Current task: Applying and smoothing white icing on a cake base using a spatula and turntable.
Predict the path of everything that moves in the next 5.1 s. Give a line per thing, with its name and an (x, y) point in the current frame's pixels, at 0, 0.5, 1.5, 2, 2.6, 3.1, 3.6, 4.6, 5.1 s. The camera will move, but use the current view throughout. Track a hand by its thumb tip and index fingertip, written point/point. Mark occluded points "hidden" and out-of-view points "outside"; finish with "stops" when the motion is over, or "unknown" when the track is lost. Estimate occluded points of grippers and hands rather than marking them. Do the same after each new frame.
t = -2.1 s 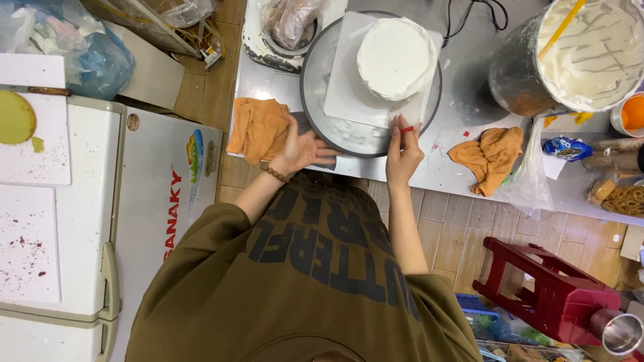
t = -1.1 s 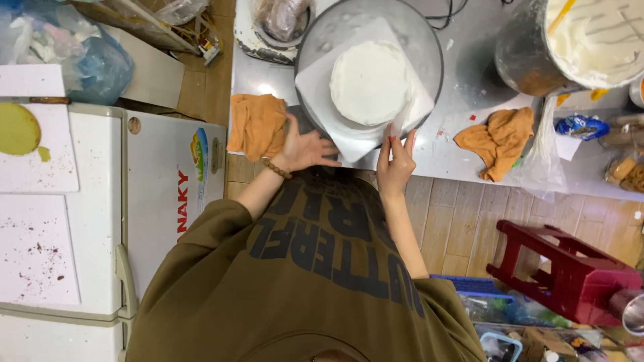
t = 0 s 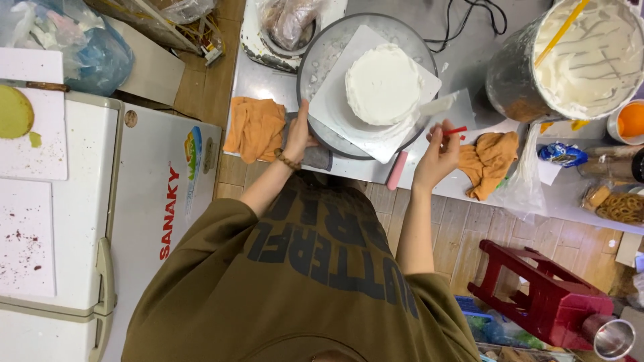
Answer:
round gray cake turntable: (368, 86) (367, 85) (374, 79) (366, 85) (402, 90) (408, 92) (400, 97) (375, 109) (364, 98)
white iced cake on a square board: (383, 84) (391, 76) (377, 79) (377, 58) (390, 72) (397, 70) (390, 74) (375, 86) (364, 81)
clear plastic scraper with red edge: (447, 114) (418, 119) (395, 129) (395, 112) outside outside outside (467, 77) (504, 129)
left hand: (302, 102)/(317, 116) (297, 119)/(319, 124) (282, 118)/(329, 127) (276, 123)/(319, 120) (317, 145)/(350, 130) (309, 152)/(348, 129) (297, 156)/(339, 130) (332, 147)/(328, 138) (339, 174)/(344, 180)
right hand: (442, 131)/(444, 122) (409, 135)/(409, 127) (388, 144)/(388, 138) (389, 127)/(388, 126) outside outside outside (492, 93)/(487, 74) (508, 134)/(513, 127)

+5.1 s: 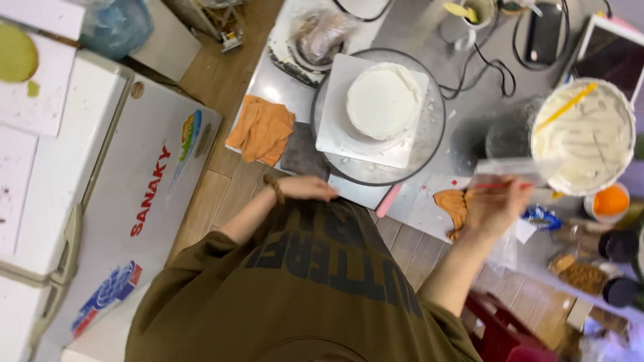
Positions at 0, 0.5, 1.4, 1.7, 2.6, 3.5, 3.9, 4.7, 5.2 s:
white iced cake on a square board: (383, 101) (383, 101) (403, 97) (403, 97) (407, 112) (391, 120) (383, 113) (388, 100) (395, 94)
clear plastic scraper with red edge: (508, 175) (346, 187) (292, 123) (295, 123) (291, 117) (268, 96) (272, 106) (265, 98) (268, 103)
metal icing spatula with pink handle: (396, 185) (393, 187) (447, 127) (430, 130) (450, 134) (431, 133) (430, 123) (411, 117) (412, 113)
left hand: (337, 182)/(338, 189) (339, 200)/(343, 194) (295, 135)/(309, 120) (291, 139)/(309, 121) (290, 132)/(311, 135) (269, 107)/(303, 108) (271, 114)/(287, 101) (263, 107)/(298, 104) (266, 112)/(299, 111)
right hand: (511, 181)/(517, 175) (375, 198)/(388, 186) (433, 178)/(445, 157) (416, 177)/(428, 156) (443, 183)/(450, 163) (444, 183)/(446, 163) (444, 166)/(446, 148) (439, 158)/(438, 141) (443, 152)/(443, 138)

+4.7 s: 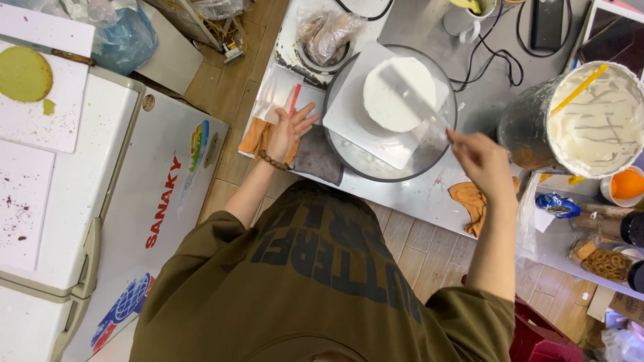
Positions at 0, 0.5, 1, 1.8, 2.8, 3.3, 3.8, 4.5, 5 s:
round gray cake turntable: (389, 114) (386, 109) (374, 101) (374, 101) (381, 104) (369, 98) stops
white iced cake on a square board: (399, 95) (405, 88) (394, 80) (394, 80) (403, 81) (387, 99) (376, 81) (370, 99) (366, 88)
clear plastic scraper with red edge: (279, 101) (281, 104) (273, 109) (424, 213) (410, 111) (419, 119) (412, 101) (418, 102) (384, 95)
metal icing spatula with pink handle: (427, 109) (427, 104) (607, 143) (443, 166) (412, 186) stops
left hand: (278, 109)/(311, 104) (281, 114)/(312, 112) (283, 123)/(305, 114) (431, 235)/(416, 230) (362, 182)/(361, 181) (282, 149)/(317, 143) (263, 142)/(307, 122) (267, 153)/(311, 138) (273, 156)/(325, 144)
right hand: (458, 147)/(456, 130) (461, 140)/(460, 127) (558, 181)/(578, 169) (420, 193)/(445, 175) (423, 122)/(427, 119) (432, 129)/(440, 123) (426, 110)/(433, 102) (433, 107)/(439, 96) (401, 95)/(405, 91)

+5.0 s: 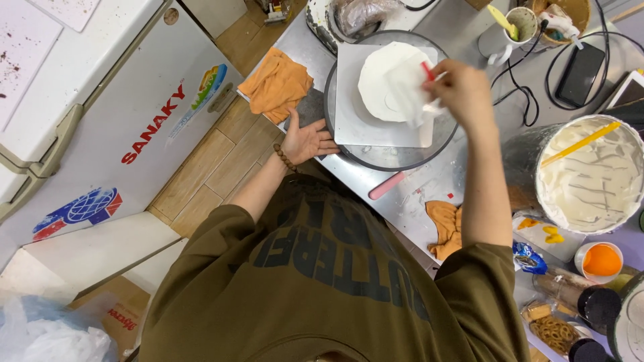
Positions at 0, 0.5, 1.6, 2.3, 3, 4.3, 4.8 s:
clear plastic scraper with red edge: (411, 88) (513, 162) (446, 185) stops
metal icing spatula with pink handle: (401, 177) (401, 177) (449, 156) (478, 161) (529, 170) hidden (627, 244)
left hand: (286, 106)/(338, 117) (294, 101)/(337, 111) (306, 111)/(346, 122) (307, 112)/(346, 125) (301, 118)/(340, 129) (297, 108)/(330, 111) (297, 113)/(335, 119)
right hand: (427, 85)/(432, 83) (515, 167)/(544, 160) (403, 167)/(441, 156) unknown

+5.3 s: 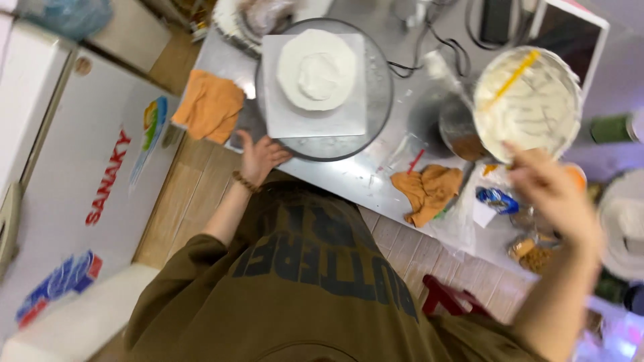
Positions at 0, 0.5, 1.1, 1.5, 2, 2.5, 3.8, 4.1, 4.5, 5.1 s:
round gray cake turntable: (324, 89) (319, 92) (321, 95) (322, 95) (318, 96) (316, 97) (313, 94) (311, 91) (317, 92) (319, 87)
white iced cake on a square board: (316, 70) (313, 74) (317, 80) (318, 78) (324, 67) (334, 76) (313, 88) (324, 88) (331, 69) (326, 85)
metal icing spatula with pink handle: (471, 107) (343, 107) (348, 110) (342, 108) (357, 87) (351, 98) (368, 91) (366, 124) (369, 112) (355, 122)
left hand: (236, 131)/(280, 130) (234, 141)/(276, 133) (247, 147)/(292, 147) (235, 138)/(276, 132) (213, 137)/(252, 126) (202, 131)/(247, 116) (203, 126)/(251, 118) (227, 133)/(280, 134) (230, 134)/(284, 131) (221, 122)/(269, 119)
right hand: (514, 178)/(507, 147) (378, 135)/(364, 120) (385, 139)/(378, 122) (384, 129)/(374, 114) (400, 106)/(390, 91) (399, 114)/(389, 99) (412, 118)/(403, 101) (406, 151)/(401, 134) (403, 142)/(400, 126) (391, 153)/(388, 136)

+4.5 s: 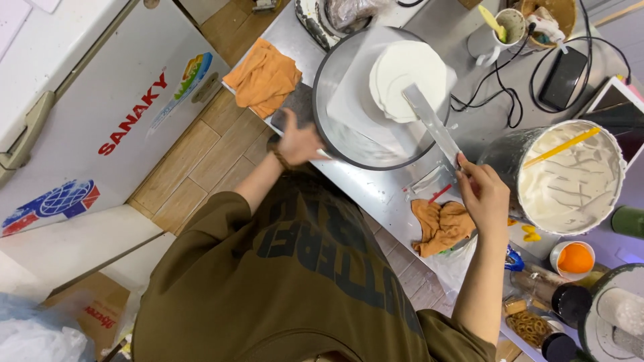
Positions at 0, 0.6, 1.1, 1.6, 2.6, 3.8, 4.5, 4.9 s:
white iced cake on a square board: (408, 81) (398, 95) (401, 70) (400, 93) (412, 75) (410, 70) stops
clear plastic scraper with red edge: (430, 186) (430, 186) (430, 186) (430, 186) (430, 186) (430, 186) (430, 186) (443, 177)
metal icing spatula with pink handle: (439, 135) (424, 139) (426, 124) (415, 136) (399, 124) (639, 249) (629, 196) (629, 196)
left hand: (288, 109)/(337, 124) (282, 95)/(329, 108) (300, 105)/(344, 125) (265, 90)/(315, 94) (283, 107)/(330, 117) (305, 115)/(340, 125) (283, 123)/(328, 125) (286, 120)/(329, 128)
right hand: (458, 173)/(461, 157) (443, 179)/(447, 162) (443, 168)/(447, 150) (434, 178)/(438, 160) (421, 169)/(422, 156) outside/(643, 271) (509, 200)/(510, 205) (438, 181)/(450, 196)

